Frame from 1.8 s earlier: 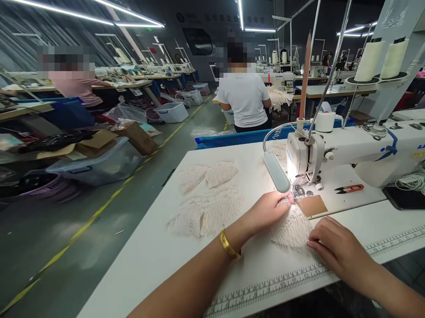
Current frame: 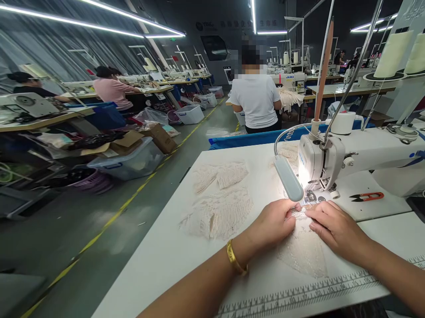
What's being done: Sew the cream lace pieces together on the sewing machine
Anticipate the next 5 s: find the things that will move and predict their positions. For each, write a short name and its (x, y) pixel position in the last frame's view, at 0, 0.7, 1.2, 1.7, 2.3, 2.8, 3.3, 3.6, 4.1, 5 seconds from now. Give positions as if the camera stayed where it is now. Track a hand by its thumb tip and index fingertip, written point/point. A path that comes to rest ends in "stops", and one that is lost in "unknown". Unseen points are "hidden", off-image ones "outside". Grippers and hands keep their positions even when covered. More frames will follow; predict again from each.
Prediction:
cream lace piece: (302, 246) (306, 247) (308, 245) (311, 245) (312, 248) (315, 250) (307, 246) (306, 246) (311, 245) (306, 229)
left hand: (291, 219)/(301, 218) (301, 219)/(298, 231) (306, 222)/(312, 221) (308, 222)/(317, 217) (306, 225)/(318, 223) (310, 226)/(317, 226) (296, 211)/(293, 217) (293, 211)/(293, 218) (304, 217)/(304, 227) (305, 213)/(304, 207)
right hand: (314, 223)/(304, 218) (323, 268)/(326, 275) (327, 259)/(331, 270) (328, 251)/(332, 264) (327, 259)/(333, 270) (325, 239)/(321, 245) (324, 231)/(315, 233) (324, 232)/(314, 234) (323, 231)/(313, 232) (320, 220)/(315, 227)

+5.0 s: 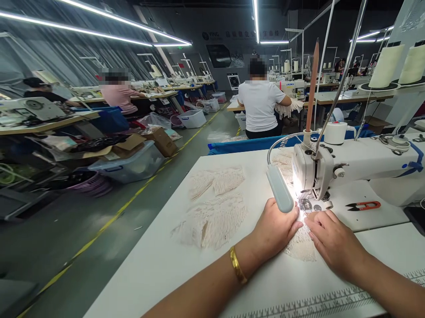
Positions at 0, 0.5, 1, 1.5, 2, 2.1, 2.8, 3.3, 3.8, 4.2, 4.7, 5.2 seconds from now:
cream lace piece: (301, 239) (301, 241) (304, 236) (303, 231) (304, 227) (304, 226) (301, 222) (302, 221) (293, 213) (295, 213) (300, 216) (301, 214)
left hand: (301, 223)/(300, 216) (301, 224)/(302, 218) (298, 225)/(297, 231) (292, 229)/(293, 234) (297, 231)/(299, 239) (299, 229)/(300, 237) (299, 226)/(299, 233) (302, 229)/(301, 235) (289, 202)/(288, 201) (289, 210)/(287, 211) (299, 223)/(297, 231) (300, 224)/(302, 234)

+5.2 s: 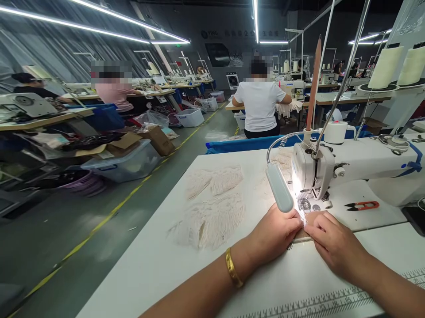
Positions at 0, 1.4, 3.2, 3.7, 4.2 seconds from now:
cream lace piece: (299, 214) (280, 197) (274, 180) stops
left hand: (299, 224)/(301, 234) (298, 222)/(301, 228) (226, 202)/(227, 203) (228, 222)/(229, 223) (229, 219)/(230, 223)
right hand: (319, 234)/(305, 235) (315, 227)/(302, 224) unknown

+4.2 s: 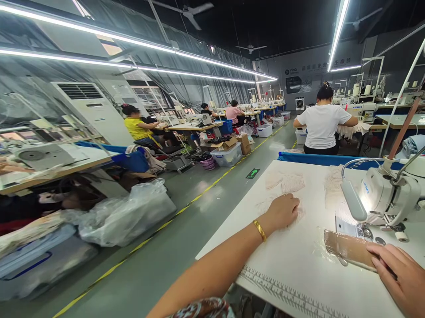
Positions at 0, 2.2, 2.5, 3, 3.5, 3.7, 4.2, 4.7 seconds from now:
cream lace piece: (291, 216) (360, 263) (357, 265) (354, 266) (354, 269) (352, 267) (352, 270) (352, 273)
left hand: (292, 211)/(293, 214) (363, 235)/(355, 243) (349, 241)/(353, 235) (347, 238)/(358, 249) (353, 246)/(357, 241) (349, 238)/(352, 234) (347, 236)/(353, 235) (347, 238)/(353, 247)
right hand: (375, 261)/(366, 251) (376, 255)/(365, 239) (389, 305)/(382, 304) (367, 294)/(369, 308) (366, 298)/outside (367, 298)/(375, 315) (364, 258)/(356, 246) (363, 257)/(355, 246)

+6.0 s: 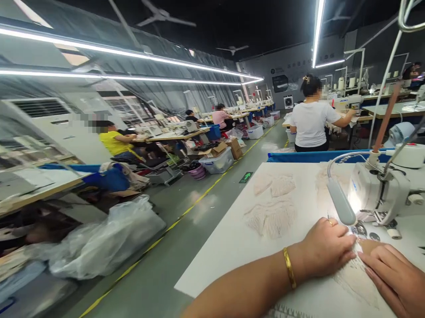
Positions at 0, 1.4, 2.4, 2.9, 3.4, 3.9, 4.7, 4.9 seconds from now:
cream lace piece: (355, 276) (350, 257) (350, 257) (349, 254) (354, 250) (355, 247) (353, 243) (352, 239)
left hand: (356, 257)/(347, 246) (349, 240)/(352, 230) (350, 242)/(349, 236) (350, 239)/(349, 234) (350, 245)/(350, 251) (344, 246)/(344, 257) (350, 241)/(349, 252) (350, 240)/(351, 251)

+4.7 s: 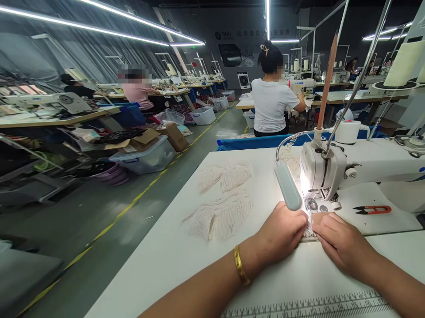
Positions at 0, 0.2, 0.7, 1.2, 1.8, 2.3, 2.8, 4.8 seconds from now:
cream lace piece: (308, 224) (307, 221) (308, 215) (307, 214) (305, 210) (300, 202) (287, 188) hidden
left hand: (305, 224)/(305, 233) (305, 223)/(306, 231) (307, 221)/(308, 229) (304, 222)/(307, 230) (305, 227)/(306, 234) (303, 220)/(305, 227) (303, 211)/(304, 219) (234, 222)/(229, 230)
right hand: (322, 233)/(313, 238) (323, 233)/(313, 236) (322, 233)/(310, 234) (323, 231)/(320, 240) (324, 230)/(311, 230) (320, 224)/(308, 220) (322, 216)/(315, 205) unknown

